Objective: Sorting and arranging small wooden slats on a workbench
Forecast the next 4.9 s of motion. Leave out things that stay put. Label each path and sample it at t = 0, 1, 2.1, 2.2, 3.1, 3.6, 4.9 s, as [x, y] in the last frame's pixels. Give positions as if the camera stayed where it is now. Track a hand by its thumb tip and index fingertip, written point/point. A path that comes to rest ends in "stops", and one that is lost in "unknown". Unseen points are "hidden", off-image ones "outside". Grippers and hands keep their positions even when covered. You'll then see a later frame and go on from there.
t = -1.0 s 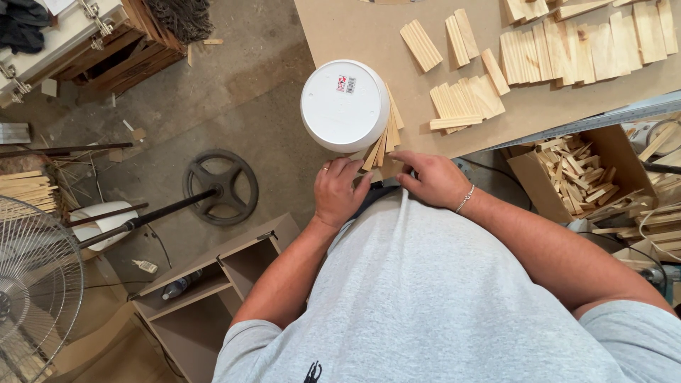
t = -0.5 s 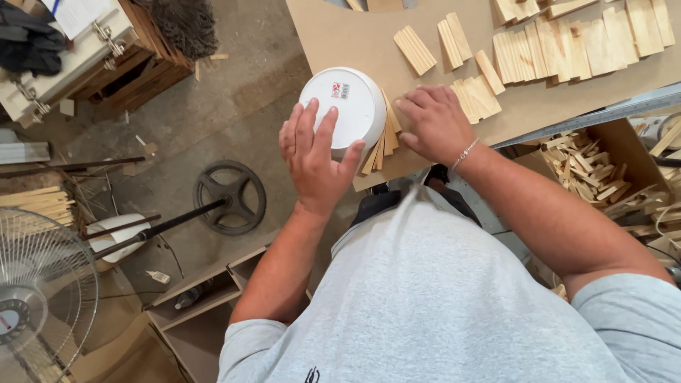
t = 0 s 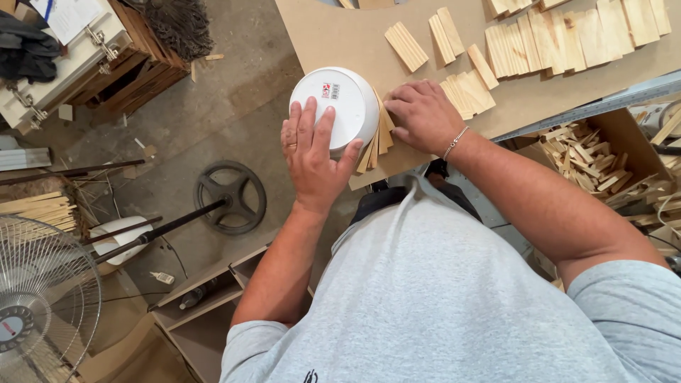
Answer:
left hand: [363, 141]/[332, 111] [359, 140]/[332, 110] [365, 141]/[333, 110] [365, 141]/[334, 110] [378, 175]/[364, 159] [380, 171]/[365, 157] [374, 172]/[361, 162]
right hand: [393, 131]/[386, 106] [384, 109]/[372, 86] [387, 110]/[377, 91] [387, 109]/[376, 91] [392, 108]/[382, 95] [391, 110]/[383, 97] [410, 77]/[402, 59]

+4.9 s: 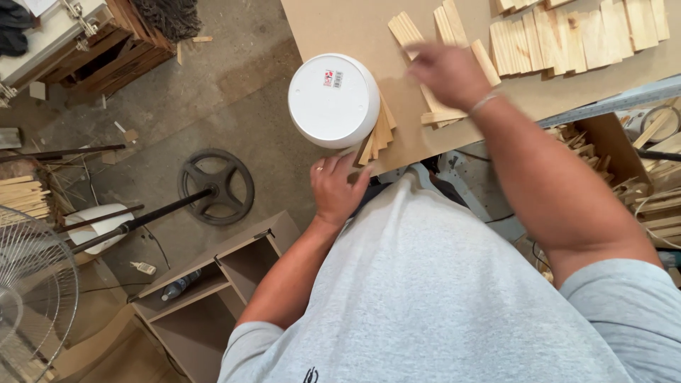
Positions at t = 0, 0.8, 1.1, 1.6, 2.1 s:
small pale wooden slat: [444, 116] [439, 80] [437, 64] [431, 55] [386, 76]
left hand: [370, 166]/[357, 155] [344, 184]/[338, 184] [348, 192]/[341, 194] [371, 214]/[367, 218] [370, 218]/[366, 222]
right hand: [411, 69]/[403, 50] [428, 123]/[435, 112] [450, 72]/[462, 47] [450, 65]/[448, 72] [409, 92]/[408, 86]

